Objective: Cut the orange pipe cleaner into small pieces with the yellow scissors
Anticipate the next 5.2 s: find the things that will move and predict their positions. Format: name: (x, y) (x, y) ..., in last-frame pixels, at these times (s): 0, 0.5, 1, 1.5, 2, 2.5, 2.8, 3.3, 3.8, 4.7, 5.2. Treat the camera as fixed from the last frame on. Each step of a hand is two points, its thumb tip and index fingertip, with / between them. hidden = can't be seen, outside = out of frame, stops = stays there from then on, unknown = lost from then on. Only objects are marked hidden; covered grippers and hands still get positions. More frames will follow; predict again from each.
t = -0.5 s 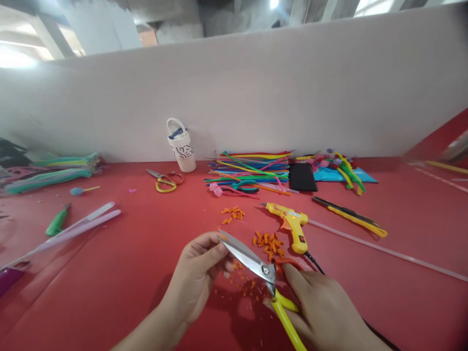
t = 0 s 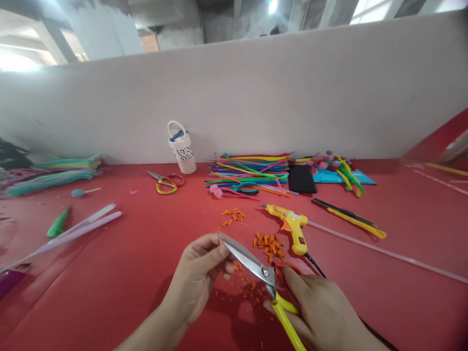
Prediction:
large yellow-handled scissors: (271, 285) (270, 281) (282, 261) (277, 273) (268, 281) (268, 282) (268, 283) (269, 280) (283, 259) (274, 273) (266, 279)
short orange pipe cleaner piece: (222, 242) (223, 240) (264, 286) (242, 254) (224, 239) (222, 239) (222, 241) (221, 239) (262, 282) (229, 243) (222, 236)
left hand: (228, 247)/(229, 251) (230, 248)/(230, 251) (266, 290)/(268, 295) (246, 261)/(242, 262) (227, 244)/(227, 243) (228, 245)/(227, 247) (229, 246)/(227, 248) (226, 245)/(227, 249) (265, 290)/(266, 297) (234, 251)/(230, 253) (226, 245)/(226, 246)
right hand: (269, 299)/(284, 292) (273, 291)/(287, 295) (264, 276)/(268, 285) (267, 286)/(291, 289) (264, 295)/(281, 291) (268, 294)/(283, 292) (268, 296)/(285, 296) (267, 293)/(288, 295) (265, 273)/(263, 277) (268, 290)/(286, 288) (267, 294)/(281, 292)

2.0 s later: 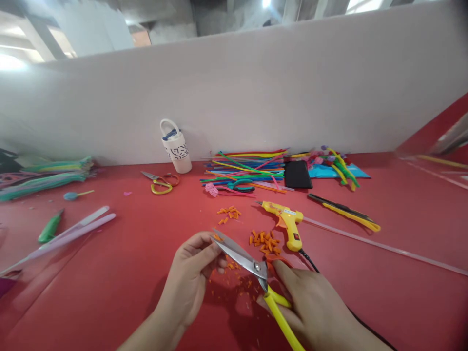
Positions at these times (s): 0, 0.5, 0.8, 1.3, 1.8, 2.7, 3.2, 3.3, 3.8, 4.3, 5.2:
large yellow-handled scissors: (263, 279) (263, 280) (263, 280) (264, 278) (277, 257) (269, 271) (262, 277) (262, 278) (261, 278) (261, 279) (268, 266)
short orange pipe cleaner piece: (217, 239) (215, 239) (215, 241) (214, 239) (256, 281) (223, 243) (215, 236) (216, 238) (215, 237) (215, 238) (254, 283)
left hand: (221, 244)/(220, 243) (222, 245)/(220, 247) (222, 245)/(221, 248) (220, 245)/(220, 248) (259, 289)/(260, 296) (228, 250)/(223, 253) (219, 245)/(219, 246) (220, 245)/(220, 246) (221, 244)/(220, 246) (221, 245)/(219, 246) (249, 287)/(256, 295)
right hand: (259, 293)/(276, 288) (263, 292)/(278, 289) (263, 294)/(280, 293) (262, 291)/(283, 292) (258, 272)/(257, 276) (263, 288)/(280, 285) (262, 292)/(276, 289) (262, 291)/(276, 288) (260, 291)/(275, 286) (258, 294)/(274, 288) (260, 279)/(268, 286)

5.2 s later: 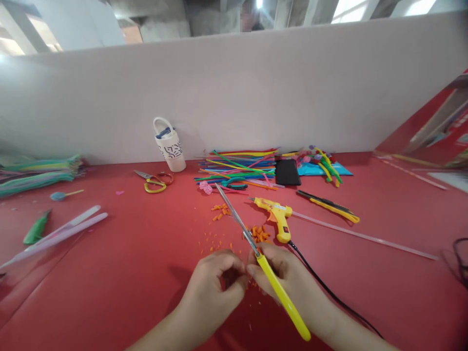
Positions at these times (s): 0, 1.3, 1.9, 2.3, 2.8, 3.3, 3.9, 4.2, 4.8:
large yellow-handled scissors: (259, 255) (250, 268) (250, 267) (254, 263) (256, 260) (285, 214) (278, 228) (276, 231) (249, 246)
short orange pipe cleaner piece: (246, 272) (208, 232) (208, 232) (208, 232) (249, 272) hidden hidden hidden hidden
short orange pipe cleaner piece: hidden hidden hidden hidden hidden hidden (216, 213) (211, 222) (242, 265)
left hand: (242, 276)/(248, 283) (210, 237)/(206, 241) (211, 237)/(207, 241) (212, 236)/(208, 240) (243, 276)/(250, 283) (224, 246)/(223, 250) (214, 218)/(214, 221) (218, 222)/(219, 226) (240, 271)/(248, 275)
right hand: (252, 268)/(259, 274) (250, 281)/(263, 275) (250, 279)/(262, 274) (253, 273)/(269, 280) (254, 272)/(262, 275) (278, 224)/(282, 233) (274, 237)/(285, 245) (272, 240)/(281, 247) (246, 267)/(253, 269)

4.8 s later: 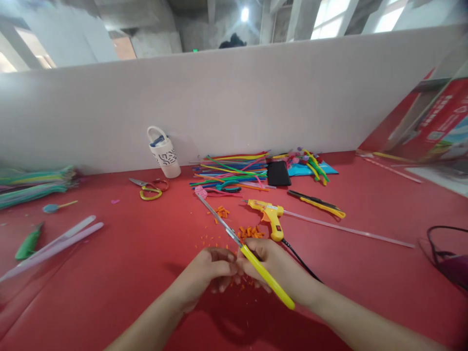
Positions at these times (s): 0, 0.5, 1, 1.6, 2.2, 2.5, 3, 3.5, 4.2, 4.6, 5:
large yellow-handled scissors: (242, 247) (257, 240) (246, 255) (241, 257) (240, 260) (240, 260) (241, 260) (241, 256) (255, 248) (244, 253) (241, 258)
short orange pipe cleaner piece: (237, 265) (220, 260) (243, 268) (203, 232) (199, 230) (199, 230) (199, 229) (201, 227) (244, 264) (212, 235) (200, 231)
left hand: (235, 271)/(242, 275) (226, 259)/(227, 265) (245, 274)/(245, 274) (207, 236)/(205, 236) (202, 234)/(201, 233) (203, 233)/(201, 232) (203, 233)/(201, 232) (204, 233)/(204, 234) (248, 268)/(249, 273) (215, 239)/(212, 241) (206, 236)/(204, 237)
right hand: (240, 267)/(247, 268) (251, 254)/(259, 255) (248, 267)/(262, 269) (242, 268)/(254, 265) (242, 271)/(253, 266) (241, 272)/(251, 266) (244, 274)/(252, 267) (243, 268)/(257, 270) (243, 261)/(251, 267) (242, 274)/(259, 265) (242, 270)/(255, 264)

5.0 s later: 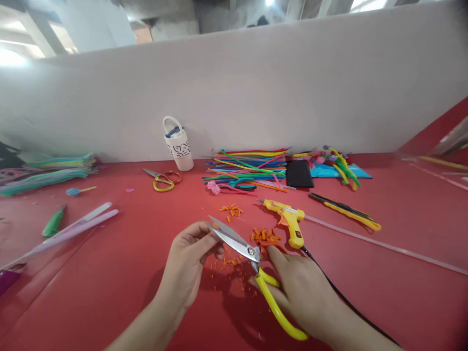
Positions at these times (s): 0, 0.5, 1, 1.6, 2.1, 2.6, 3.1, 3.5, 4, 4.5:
large yellow-handled scissors: (255, 261) (256, 261) (256, 261) (266, 257) (255, 264) (254, 265) (254, 265) (254, 264) (280, 252) (284, 248)
short orange pipe cleaner piece: (215, 229) (215, 230) (215, 229) (243, 244) (215, 223) (214, 224) (214, 225) (213, 225) (255, 260) (261, 268)
left hand: (220, 235)/(219, 236) (220, 233)/(219, 236) (219, 232)/(221, 233) (245, 251)/(245, 253) (217, 232)/(218, 235) (217, 231)/(219, 235) (216, 232)/(218, 234) (216, 231)/(218, 234) (255, 261)/(256, 270) (260, 270)/(262, 281)
right hand: (256, 275)/(270, 270) (259, 275)/(270, 269) (259, 273)/(273, 271) (259, 271)/(273, 273) (256, 279)/(270, 277) (255, 279)/(268, 277) (255, 279)/(268, 275) (256, 276)/(272, 276) (265, 262)/(265, 266) (266, 260)/(265, 266)

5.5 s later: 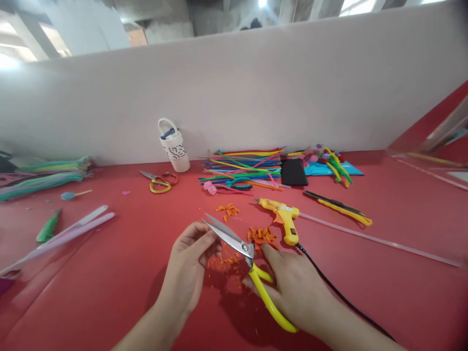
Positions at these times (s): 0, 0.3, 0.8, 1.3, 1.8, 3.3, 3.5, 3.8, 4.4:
large yellow-handled scissors: (249, 258) (250, 260) (251, 259) (251, 260) (251, 260) (276, 254) (289, 223) (297, 211) (267, 233)
short orange pipe cleaner piece: (212, 228) (209, 225) (208, 226) (208, 226) (208, 226) (255, 267) hidden hidden hidden
left hand: (215, 234)/(212, 235) (211, 231)/(209, 234) (211, 232)/(211, 234) (210, 231)/(210, 234) (210, 231)/(210, 232) (247, 267)/(251, 280) (239, 254)/(234, 273) (222, 242)/(230, 237) (225, 222)/(232, 224)
right hand: (249, 275)/(266, 272) (252, 275)/(266, 270) (257, 272)/(268, 265) (258, 270)/(266, 266) (259, 271)/(267, 268) (263, 258)/(266, 262) (277, 235)/(280, 239) (283, 222)/(284, 228) (280, 244)/(280, 245)

